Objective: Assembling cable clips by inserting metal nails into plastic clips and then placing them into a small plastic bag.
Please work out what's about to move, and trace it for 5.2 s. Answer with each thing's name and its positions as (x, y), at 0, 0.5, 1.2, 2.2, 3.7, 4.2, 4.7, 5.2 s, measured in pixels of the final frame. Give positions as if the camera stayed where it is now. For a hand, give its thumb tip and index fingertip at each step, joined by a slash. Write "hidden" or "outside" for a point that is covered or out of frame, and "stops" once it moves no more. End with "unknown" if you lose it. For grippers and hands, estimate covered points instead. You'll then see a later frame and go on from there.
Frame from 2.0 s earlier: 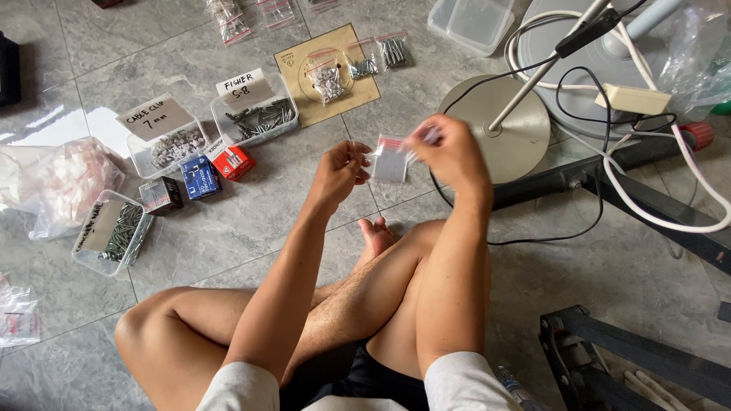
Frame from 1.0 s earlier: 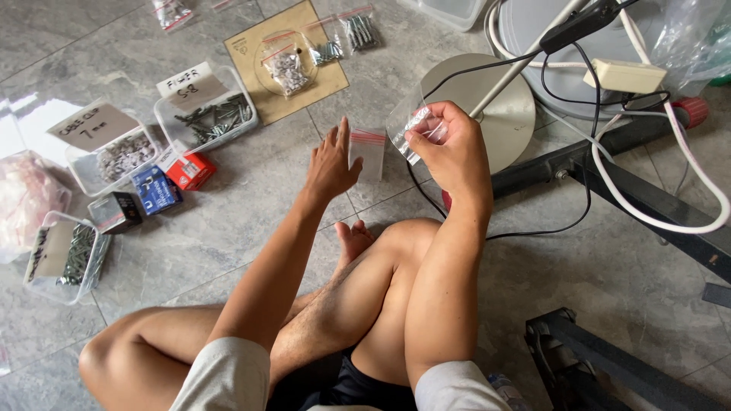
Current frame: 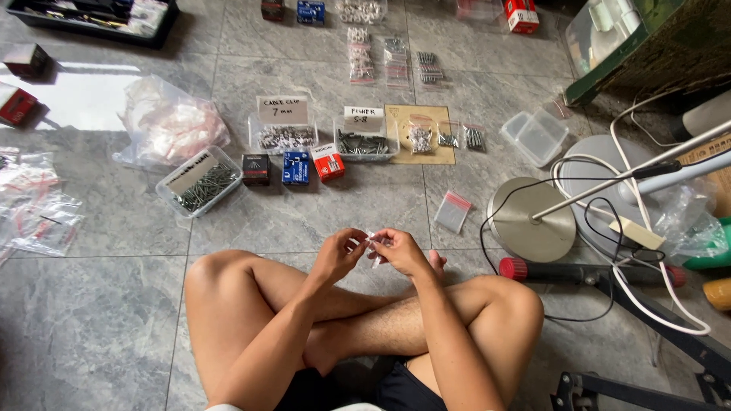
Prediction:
left hand: (369, 248)/(366, 239) (369, 253)/(363, 238) (365, 255)/(362, 240) (363, 252)/(362, 255) (361, 235)/(365, 243) (362, 235)/(363, 242) (362, 235)/(364, 247) (368, 240)/(369, 252)
right hand: (374, 246)/(373, 238) (367, 241)/(367, 232) (361, 245)/(371, 234) (367, 247)/(367, 242) (374, 236)/(376, 231) (381, 251)/(369, 252) (364, 249)/(369, 258) (349, 278)/(370, 278)

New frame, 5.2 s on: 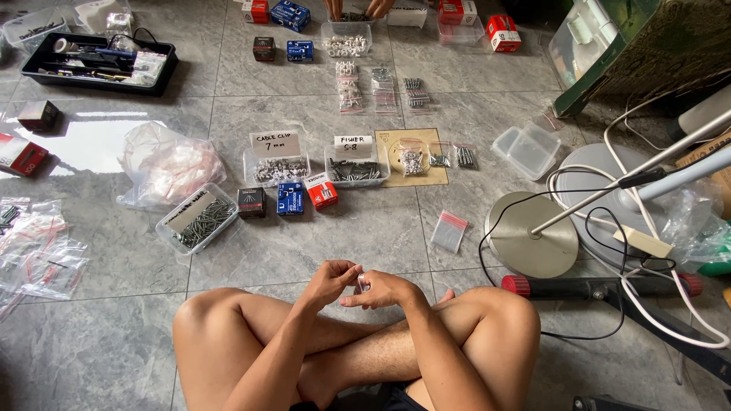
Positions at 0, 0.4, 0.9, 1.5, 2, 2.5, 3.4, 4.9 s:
single clear zip bag: (362, 283) (360, 287) (362, 288) (359, 285) (357, 281) (360, 255) (357, 261) (355, 283)
left hand: (361, 266)/(363, 278) (360, 270)/(362, 280) (360, 271)/(358, 287) (353, 263)/(352, 279) (353, 260)/(351, 276) (347, 261)/(343, 249) (352, 263)/(341, 249) (360, 272)/(361, 277)
right hand: (343, 305)/(365, 305) (341, 311)/(363, 307) (350, 309)/(352, 308) (357, 299)/(354, 298) (360, 293)/(360, 296) (371, 255)/(368, 258) (360, 267)/(358, 267) (356, 305)/(364, 308)

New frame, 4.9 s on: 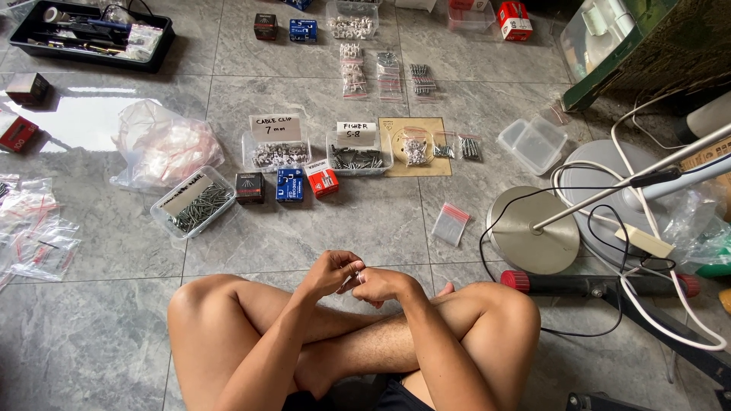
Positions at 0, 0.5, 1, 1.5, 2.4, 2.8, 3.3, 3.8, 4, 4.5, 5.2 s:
single clear zip bag: (356, 276) (362, 269) (361, 265) (357, 269) (359, 253) (357, 235) (355, 239) (354, 247) (343, 249) (337, 260) (335, 252)
left hand: (362, 265)/(363, 270) (350, 242)/(347, 278) (349, 247)/(337, 277) (344, 240)/(331, 272) (344, 239)/(344, 248) (346, 241)/(350, 242) (340, 243)/(339, 247) (340, 238)/(328, 234) (339, 256)/(326, 241) (341, 273)/(327, 237) (340, 264)/(329, 255)
right hand: (357, 299)/(365, 302) (366, 293)/(352, 288) (367, 289)/(351, 287) (365, 296)/(345, 291) (369, 257)/(367, 259) (373, 246)/(370, 245) (372, 242)/(372, 238) (365, 253)/(364, 252) (357, 257)/(357, 256) (349, 268)/(351, 267) (329, 232)/(329, 228)

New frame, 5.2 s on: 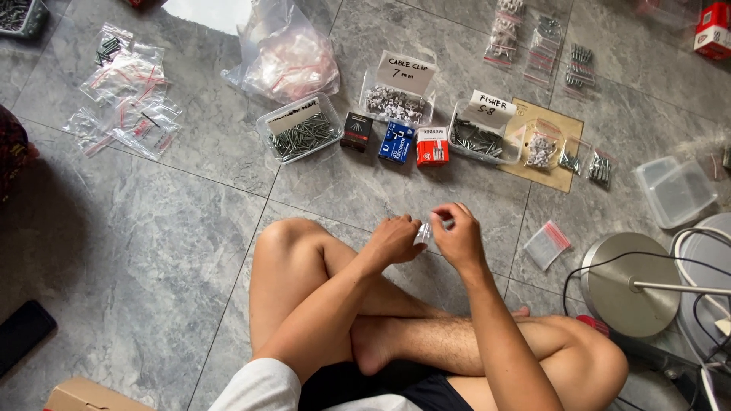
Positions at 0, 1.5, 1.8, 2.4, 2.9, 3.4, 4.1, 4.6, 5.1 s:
handful of metal nails: hidden hidden hidden hidden hidden (314, 139) (354, 138) (446, 216) (471, 242)
left hand: (422, 246)/(412, 230) (292, 149)/(298, 147) (306, 157)/(311, 148) (306, 148)/(325, 142) (310, 150)/(322, 145) (313, 142)/(314, 138) (351, 153)/(352, 152) (442, 218)/(447, 208) (478, 259)/(486, 237)
right hand: (430, 216)/(432, 212) (335, 143)/(333, 140) (336, 184)/(341, 189) (338, 183)/(344, 189) (338, 184)/(344, 190) (338, 184)/(343, 191) (384, 150)/(360, 156) (461, 200)/(441, 191) (486, 229)/(474, 223)

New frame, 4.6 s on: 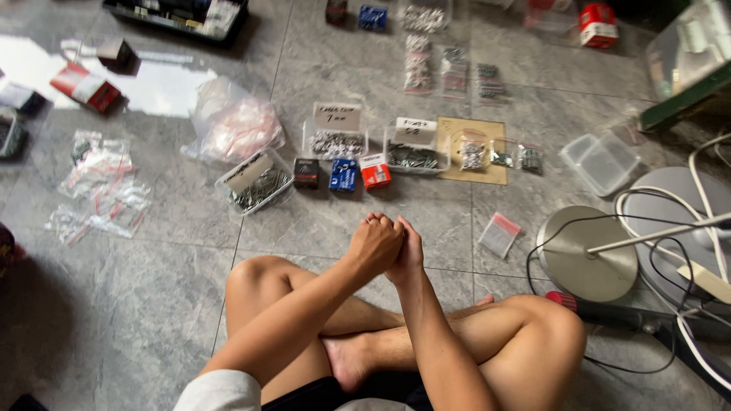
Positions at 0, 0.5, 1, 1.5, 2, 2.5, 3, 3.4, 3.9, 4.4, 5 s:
handful of metal nails: (392, 233) (420, 252) (407, 256) (371, 268) (371, 268) (362, 248) stops
single metal nail: hidden hidden hidden hidden hidden hidden hidden hidden (375, 250) (404, 237) (400, 241)
left hand: (390, 235)/(393, 225) (429, 267)/(433, 244) (380, 245)/(395, 235) (357, 245)/(378, 243) (360, 245)/(378, 247) (356, 230)/(370, 233) (357, 228)/(367, 236) (354, 224)/(368, 233) (357, 223)/(367, 238) (360, 223)/(372, 238) (361, 224)/(373, 239)
right hand: (400, 215)/(378, 211) (433, 237)/(419, 233) (424, 239)/(409, 245) (362, 257)/(356, 267) (361, 263)/(358, 256) (369, 266)/(374, 246) (362, 269)/(366, 247) (365, 264)/(365, 255) (367, 250)/(367, 246) (401, 242)/(402, 233) (401, 243)/(405, 237)

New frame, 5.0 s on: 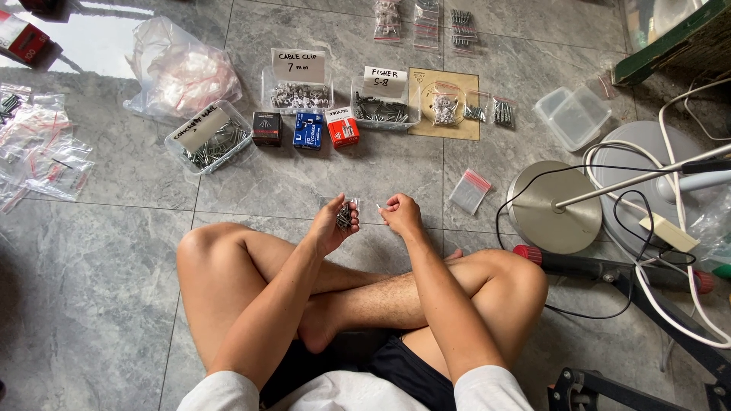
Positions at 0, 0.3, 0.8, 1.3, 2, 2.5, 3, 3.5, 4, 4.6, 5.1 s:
single metal nail: hidden hidden hidden (355, 214) (407, 202) (388, 197) (384, 208) (374, 212) (374, 216) stops
right hand: (383, 212)/(387, 206) (374, 203)/(379, 199) (357, 221)/(353, 205) (357, 220)/(360, 211) (410, 200)/(417, 197) (390, 201)/(393, 196) (382, 217)/(383, 208) (378, 214)/(373, 206) (378, 220)/(375, 217) (377, 219)/(379, 221) (363, 202)/(366, 203)

